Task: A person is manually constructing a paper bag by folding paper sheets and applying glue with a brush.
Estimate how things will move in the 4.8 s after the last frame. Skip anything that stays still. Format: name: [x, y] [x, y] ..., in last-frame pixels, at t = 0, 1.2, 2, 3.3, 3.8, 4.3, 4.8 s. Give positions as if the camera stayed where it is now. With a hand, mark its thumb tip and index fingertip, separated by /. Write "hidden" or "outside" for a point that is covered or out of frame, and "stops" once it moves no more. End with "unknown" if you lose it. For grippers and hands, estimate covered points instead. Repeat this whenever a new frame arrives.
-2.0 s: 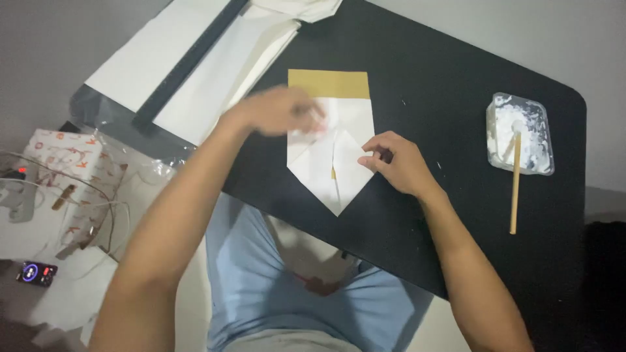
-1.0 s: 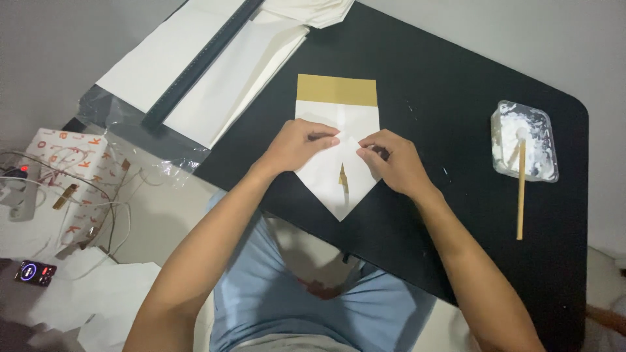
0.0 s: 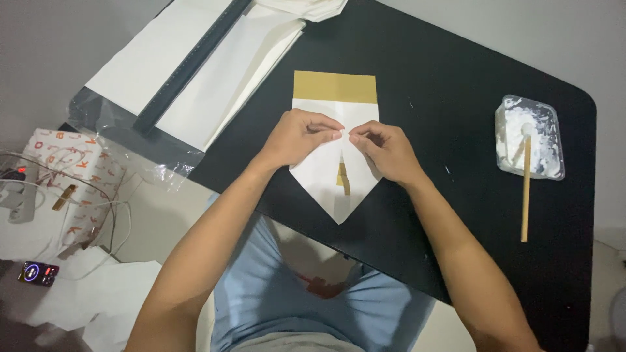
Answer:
left hand: [338, 134]/[345, 125] [342, 145]/[345, 120] [335, 138]/[338, 125] [343, 130]/[342, 124] [318, 153]/[324, 138] [330, 140]/[334, 137] [332, 134]/[335, 134]
right hand: [353, 135]/[348, 135] [341, 173]/[357, 160] [352, 159]/[355, 147] [367, 148]/[362, 134] [358, 153]/[357, 147] [356, 141]/[353, 139] [347, 131]/[343, 130]

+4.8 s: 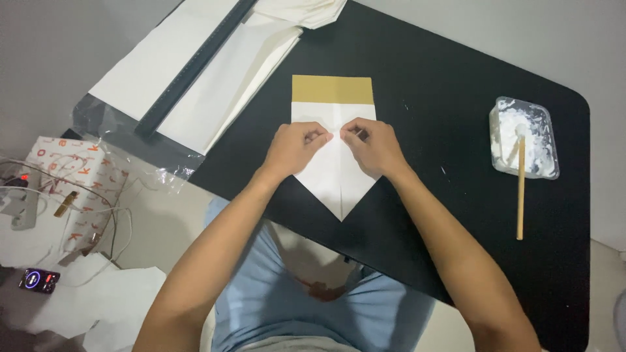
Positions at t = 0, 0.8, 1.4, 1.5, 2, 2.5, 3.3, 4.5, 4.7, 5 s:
left hand: [329, 136]/[332, 136] [339, 126]/[343, 122] [337, 126]/[340, 122] [337, 127]/[341, 123] [311, 147]/[314, 135] [329, 149]/[330, 141] [337, 147]/[343, 139] [318, 154]/[320, 154] [319, 161]/[320, 159] [318, 164]/[320, 163]
right hand: [344, 133]/[339, 132] [346, 131]/[341, 124] [351, 133]/[344, 124] [351, 133]/[346, 124] [361, 155]/[363, 148] [356, 152]/[355, 154] [350, 143]/[347, 139] [352, 157]/[350, 152] [353, 159]/[350, 155] [352, 164]/[351, 163]

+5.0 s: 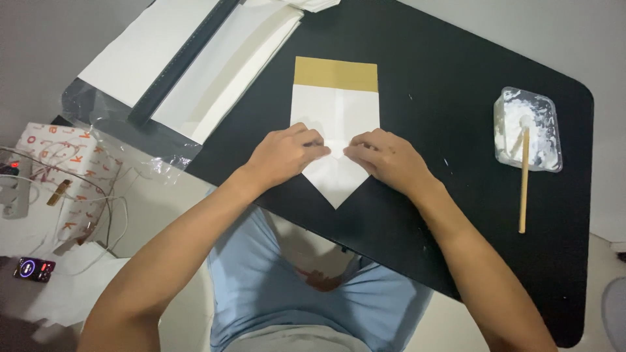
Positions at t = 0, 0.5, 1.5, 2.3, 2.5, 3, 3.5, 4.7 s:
left hand: [319, 154]/[321, 154] [323, 151]/[325, 144] [325, 152]/[324, 149] [320, 161]/[322, 154] [316, 162]/[321, 157] [311, 144]/[319, 140] [313, 151]/[318, 151] [324, 156]/[326, 139]
right hand: [354, 155]/[353, 154] [337, 152]/[341, 150] [341, 156]/[351, 146] [356, 156]/[353, 154] [355, 154]/[350, 153] [358, 152]/[354, 137] [357, 158]/[354, 155] [345, 183]/[335, 171]

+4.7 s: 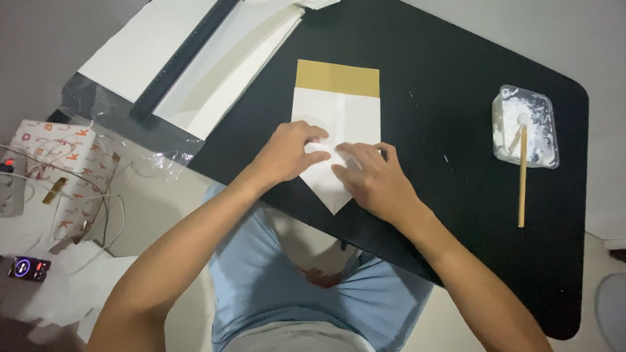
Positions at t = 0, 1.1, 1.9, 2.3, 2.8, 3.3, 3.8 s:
left hand: [325, 153]/[327, 136] [315, 158]/[319, 145] [318, 161]/[325, 158] [319, 152]/[330, 141] [313, 148]/[324, 140] [314, 150]/[322, 146] [320, 161]/[321, 158]
right hand: [346, 179]/[336, 168] [359, 160]/[365, 144] [356, 166]/[350, 163] [356, 167]/[346, 163] [353, 177]/[341, 176] [338, 190]/[336, 189] [367, 184]/[364, 177]

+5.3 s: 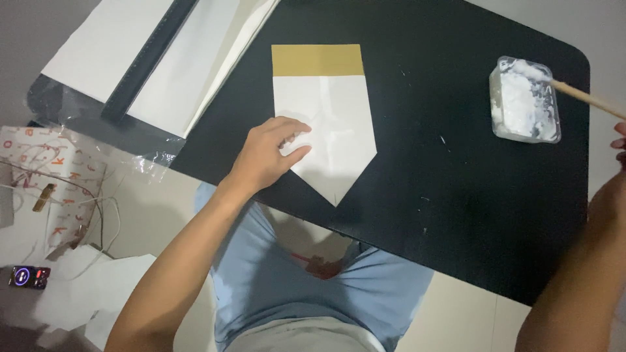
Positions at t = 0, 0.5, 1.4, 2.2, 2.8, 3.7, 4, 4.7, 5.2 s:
wooden glue brush: hidden [479, 145] [417, 147] [467, 133] [462, 130] [472, 121] [467, 105] [458, 89] [438, 77]
left hand: [306, 147]/[309, 133] [306, 149]/[308, 132] [304, 149]/[306, 119] [304, 151]/[305, 121] stops

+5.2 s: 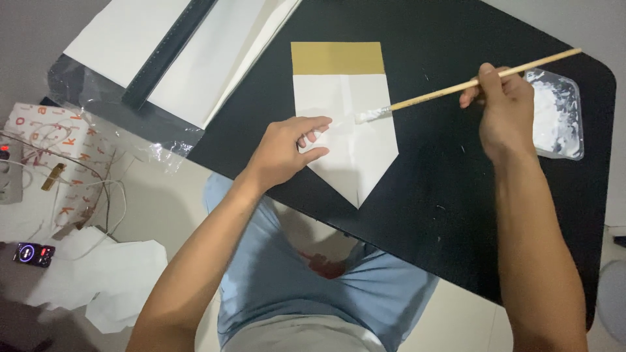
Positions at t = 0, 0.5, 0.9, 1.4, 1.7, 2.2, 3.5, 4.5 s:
wooden glue brush: [469, 84] [483, 94] [495, 81] [592, 165] [560, 166] stops
left hand: [326, 150]/[329, 123] [325, 150]/[329, 123] [326, 149]/[330, 122] [326, 149]/[328, 124] [327, 149]/[328, 126] [328, 147]/[327, 126] [334, 150]/[337, 141] [330, 162]/[343, 159]
right hand: [484, 65]/[473, 85] [498, 74]/[484, 99] [515, 67]/[502, 86] [585, 166]/[583, 149] [559, 184]/[556, 158] [576, 175]/[579, 139] [352, 151]/[352, 148] [380, 159]/[368, 151]

